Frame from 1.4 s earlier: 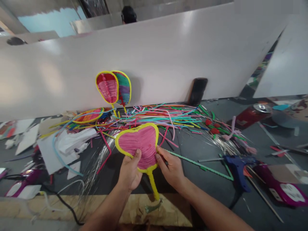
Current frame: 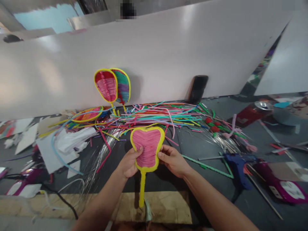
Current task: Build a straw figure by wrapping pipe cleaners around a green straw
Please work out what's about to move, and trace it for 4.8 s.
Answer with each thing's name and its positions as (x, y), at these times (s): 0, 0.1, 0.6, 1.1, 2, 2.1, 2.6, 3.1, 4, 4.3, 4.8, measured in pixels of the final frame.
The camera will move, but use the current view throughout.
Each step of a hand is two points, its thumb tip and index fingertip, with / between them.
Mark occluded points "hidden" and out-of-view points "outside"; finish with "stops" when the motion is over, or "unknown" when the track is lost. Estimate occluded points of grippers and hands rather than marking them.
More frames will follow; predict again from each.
pink pipe-cleaner fan with yellow rim and tassel: (147, 149) (148, 150) (148, 151) (151, 158) (148, 146) (149, 143) (150, 146) (153, 149) (154, 150) (150, 144) (151, 146)
left hand: (146, 148)/(149, 145) (147, 148)/(150, 145) (145, 150)/(148, 146) (141, 143)/(144, 139) (132, 137)/(135, 135) (139, 146)/(142, 139) (148, 152)/(148, 144) (151, 154)/(152, 147) (152, 155)/(153, 149) (149, 150)/(148, 143) (141, 151)/(146, 148)
right hand: (158, 154)/(157, 153) (157, 155)/(153, 151) (168, 141)/(160, 138) (167, 143)/(164, 141) (160, 151)/(157, 148) (160, 151)/(158, 148) (161, 151)/(157, 147) (160, 153)/(159, 149) (159, 153)/(157, 151) (162, 147)/(160, 147) (162, 146)/(161, 148)

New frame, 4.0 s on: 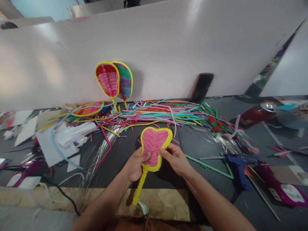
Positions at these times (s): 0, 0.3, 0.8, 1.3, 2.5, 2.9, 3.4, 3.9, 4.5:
pink pipe-cleaner fan with yellow rim and tassel: (154, 148) (151, 142) (152, 144) (152, 142) (152, 139) (152, 138) (149, 132) (153, 136) (143, 142)
left hand: (153, 153)/(154, 146) (150, 148)/(148, 140) (142, 149)/(147, 146) (142, 145)/(146, 142) (150, 151)/(151, 146) (150, 149)/(152, 144) (148, 149)/(147, 142) (145, 145)/(147, 139) (151, 153)/(156, 148)
right hand: (160, 151)/(158, 149) (163, 145)/(161, 145) (163, 144)/(162, 146) (166, 144)/(163, 144) (159, 153)/(155, 150) (162, 151)/(159, 143) (162, 147)/(158, 144) (166, 144)/(165, 136) (166, 144)/(162, 135)

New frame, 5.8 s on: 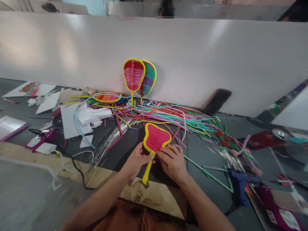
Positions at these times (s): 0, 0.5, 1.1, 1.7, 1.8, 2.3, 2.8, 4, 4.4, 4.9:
pink pipe-cleaner fan with yellow rim and tassel: (156, 139) (156, 139) (158, 134) (163, 134) (164, 135) (158, 132) (158, 136) (162, 137) (164, 136) (160, 134)
right hand: (159, 155)/(156, 153) (163, 153)/(159, 152) (174, 141)/(171, 143) (178, 140)/(176, 146) (178, 139)/(176, 146) (166, 150)/(165, 143) (166, 155)/(159, 151) (180, 139)/(178, 140) (183, 138)/(181, 141) (182, 139)/(181, 144)

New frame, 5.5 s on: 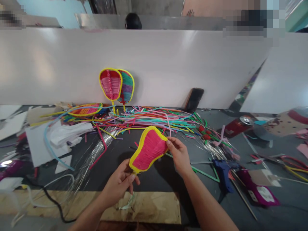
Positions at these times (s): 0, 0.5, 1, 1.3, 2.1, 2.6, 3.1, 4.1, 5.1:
pink pipe-cleaner fan with yellow rim and tassel: (149, 150) (145, 150) (145, 149) (145, 147) (151, 161) (148, 162) (146, 162) (146, 160) (119, 131)
left hand: (138, 173)/(137, 164) (129, 170)/(131, 159) (125, 166)/(131, 154) (125, 164)/(130, 151) (129, 178)/(139, 165) (126, 182)/(136, 169) (124, 181)/(133, 166) (121, 176)/(130, 163) (109, 152)/(108, 143)
right hand: (168, 141)/(166, 139) (166, 145)/(167, 144) (164, 146)/(166, 148) (165, 145)/(166, 146) (166, 146)/(168, 145) (164, 148)/(164, 147) (165, 151)/(168, 153) (161, 153)/(163, 151) (166, 150)/(170, 152)

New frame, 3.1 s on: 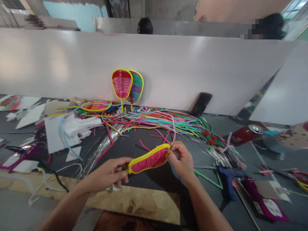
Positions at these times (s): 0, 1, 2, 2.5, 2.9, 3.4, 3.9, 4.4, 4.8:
pink pipe-cleaner fan with yellow rim and tassel: (150, 160) (149, 157) (126, 128) (106, 128) stops
thin silver wire: hidden hidden (169, 168) (158, 171) (141, 164) (148, 176) (145, 153) (140, 156) (141, 152)
left hand: (128, 174)/(137, 162) (126, 169)/(135, 158) (117, 145)/(116, 138) (119, 137)/(123, 130) (136, 136)/(139, 136) (133, 133)/(140, 132) (147, 154)/(153, 148) (145, 150)/(149, 145) (148, 156)/(150, 148)
right hand: (169, 151)/(172, 152) (165, 152)/(168, 150) (171, 149)/(174, 151) (166, 152)/(169, 152) (169, 129)/(162, 131) (162, 140)/(159, 139) (169, 135)/(166, 134) (155, 144)/(154, 143) (155, 144)/(156, 145)

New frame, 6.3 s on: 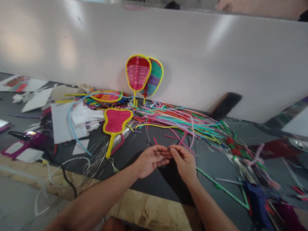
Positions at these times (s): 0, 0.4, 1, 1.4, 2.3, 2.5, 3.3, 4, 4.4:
thin silver wire: (155, 156) (161, 159) (160, 164) stops
left hand: (165, 157)/(167, 151) (152, 138)/(156, 137) (155, 141)/(154, 143) (155, 143)/(154, 143) (155, 142)/(153, 142) (155, 142)/(153, 141) (155, 142)/(152, 140) (155, 144)/(152, 141) (154, 142)/(155, 139)

